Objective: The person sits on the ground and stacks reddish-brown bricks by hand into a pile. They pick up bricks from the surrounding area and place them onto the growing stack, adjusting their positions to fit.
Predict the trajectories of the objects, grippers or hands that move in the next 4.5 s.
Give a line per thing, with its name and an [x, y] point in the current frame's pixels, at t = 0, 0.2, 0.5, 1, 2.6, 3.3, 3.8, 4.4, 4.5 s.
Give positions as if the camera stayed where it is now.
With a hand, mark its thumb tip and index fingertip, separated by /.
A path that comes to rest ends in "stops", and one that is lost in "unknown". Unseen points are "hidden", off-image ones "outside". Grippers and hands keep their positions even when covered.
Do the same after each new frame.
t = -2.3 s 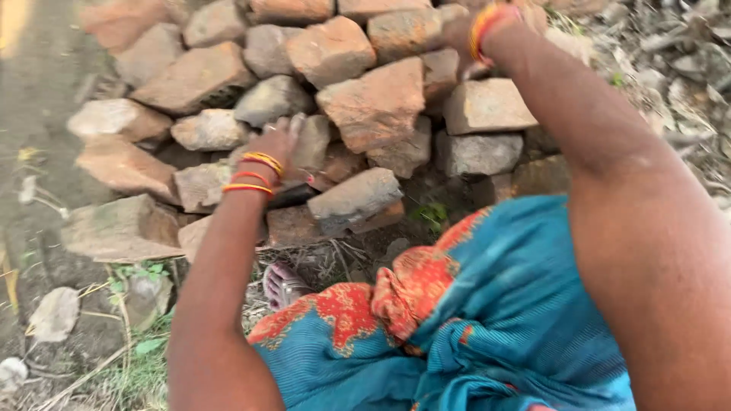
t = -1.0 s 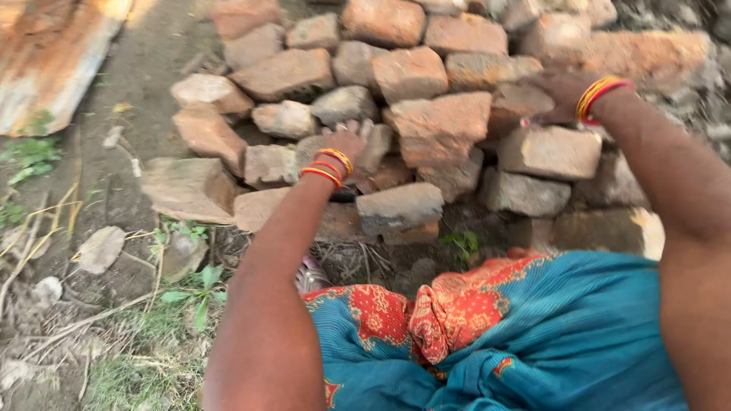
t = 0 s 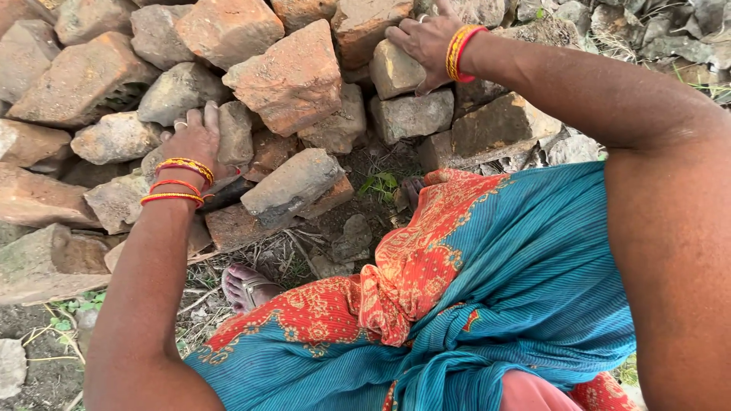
left hand: [237, 180]/[209, 104] [236, 181]/[210, 104] [217, 172]/[216, 103] [316, 141]/[316, 120] [515, 142]/[517, 74] [508, 159]/[489, 103] [525, 164]/[510, 107] [527, 157]/[525, 95] [520, 156]/[517, 96]
right hand: [423, 103]/[392, 31] [431, 101]/[393, 31] [419, 47]/[395, 7] [530, 106]/[491, 40] [530, 80]/[524, 2] [512, 80]/[486, 28] [502, 79]/[472, 41] [504, 85]/[478, 34] [496, 68]/[476, 33]

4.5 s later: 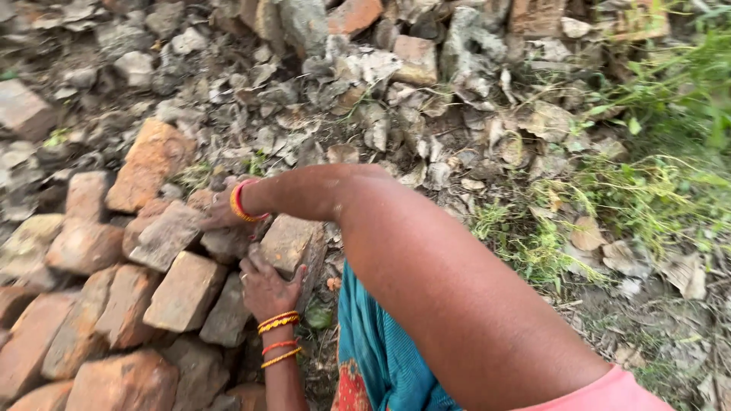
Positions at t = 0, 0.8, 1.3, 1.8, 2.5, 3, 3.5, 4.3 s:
rough gray-brown brick: [167, 235] [167, 235] [163, 253] [165, 263] [164, 254] [165, 252] [132, 276] [103, 274]
left hand: [305, 268]/[253, 247] [312, 270]/[271, 245] [284, 271]/[232, 255] [250, 295]/[188, 284] [231, 296]/[182, 277] [230, 295]/[182, 274] [241, 278]/[163, 274] [229, 264]/[176, 267]
right hand: [243, 224]/[203, 224] [261, 228]/[213, 230] [226, 225]/[189, 214] [229, 239]/[158, 237] [220, 232]/[144, 241] [216, 221]/[153, 244] [191, 250]/[134, 255] [155, 278]/[107, 286]

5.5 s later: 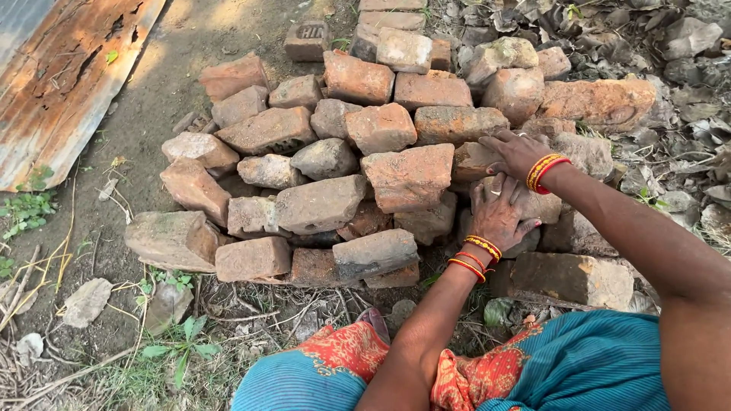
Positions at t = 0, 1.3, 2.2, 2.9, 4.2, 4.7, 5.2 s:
left hand: [539, 222]/[526, 182] [539, 219]/[527, 178] [542, 218]/[528, 174] [531, 235]/[529, 187] [455, 246]/[468, 235] [465, 257]/[470, 249] [486, 252]/[495, 247]
right hand: [488, 168]/[481, 138] [489, 165]/[480, 136] [491, 162]/[481, 131] [527, 185]/[522, 150] [506, 244]/[481, 221] [506, 245]/[479, 223] [544, 284]/[510, 255]

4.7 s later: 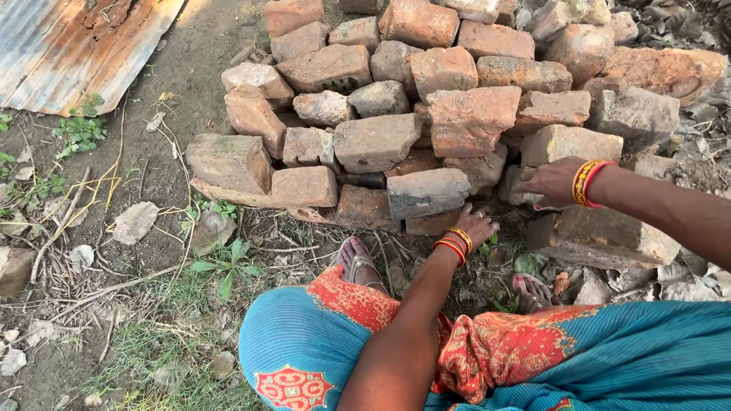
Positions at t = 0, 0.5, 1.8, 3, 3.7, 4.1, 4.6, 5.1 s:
left hand: [489, 231]/[494, 225] [512, 225]/[521, 221] [492, 258]/[492, 260] [486, 262]/[491, 261] [485, 261]/[492, 258] [484, 262]/[492, 261] [488, 263]/[494, 260] [490, 261]/[493, 255]
right hand: [538, 211]/[513, 191] [574, 241]/[544, 215] [554, 287]/[520, 268] stops

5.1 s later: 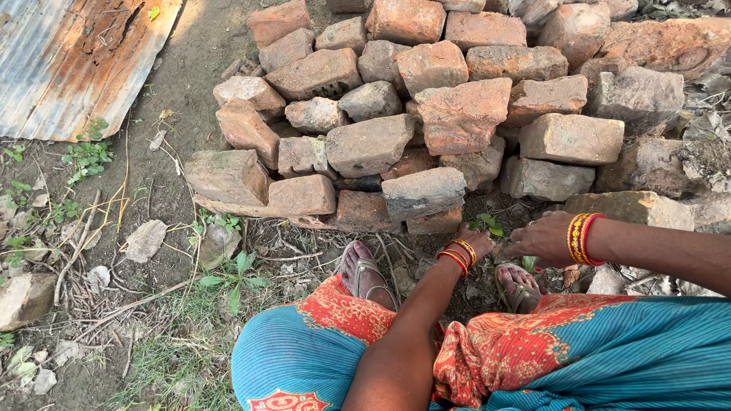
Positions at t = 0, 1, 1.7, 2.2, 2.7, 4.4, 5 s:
large broken reddish-orange brick: [463, 115] [463, 115] [463, 115] [463, 115] [463, 115] [441, 147] [442, 137]
left hand: [486, 246]/[490, 240] [489, 245]/[483, 234] [481, 248]/[485, 243] [489, 243]/[482, 236] [476, 252]/[485, 246] [431, 235]/[437, 182] [437, 205]/[434, 159]
right hand: [540, 272]/[503, 254] [538, 271]/[503, 254] [537, 273]/[502, 254] [538, 273]/[504, 253] [538, 272]/[505, 253] [451, 157]/[441, 115] [455, 149]/[443, 103]

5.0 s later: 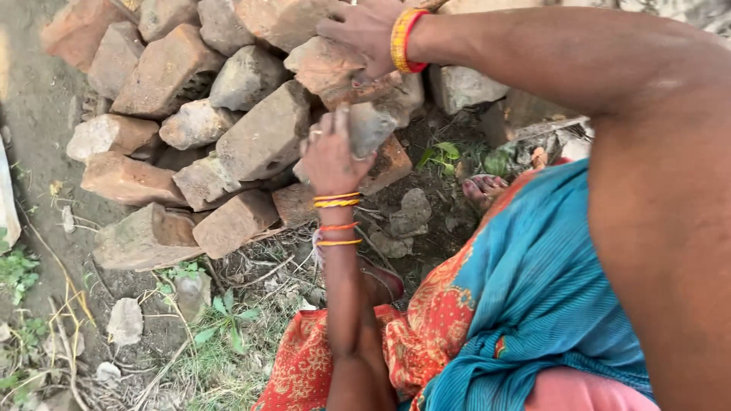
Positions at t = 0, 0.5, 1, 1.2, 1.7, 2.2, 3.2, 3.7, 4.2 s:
gray mortar-coated brick: [348, 137] [360, 152] [367, 156] [362, 159] [346, 156] [351, 155] [361, 161] stops
large broken reddish-orange brick: [342, 69] [351, 73] [348, 72] [344, 75] [347, 75] [351, 78] [362, 86] [362, 86] [359, 95]
left hand: [374, 159]/[343, 108] [386, 167]/[371, 119] [387, 178]/[358, 130] [385, 178]/[365, 127] [374, 169]/[342, 120] [376, 172]/[359, 118] [393, 183]/[353, 117] [390, 177]/[352, 119] [389, 172]/[343, 121]
right hand: [365, 75]/[319, 23] [370, 88]/[326, 31] [373, 89]/[325, 29] [371, 86]/[326, 29] [370, 89]/[325, 30] [374, 89]/[330, 38] [383, 85]/[341, 35] [413, 51]/[367, 7] [376, 121]/[332, 63]

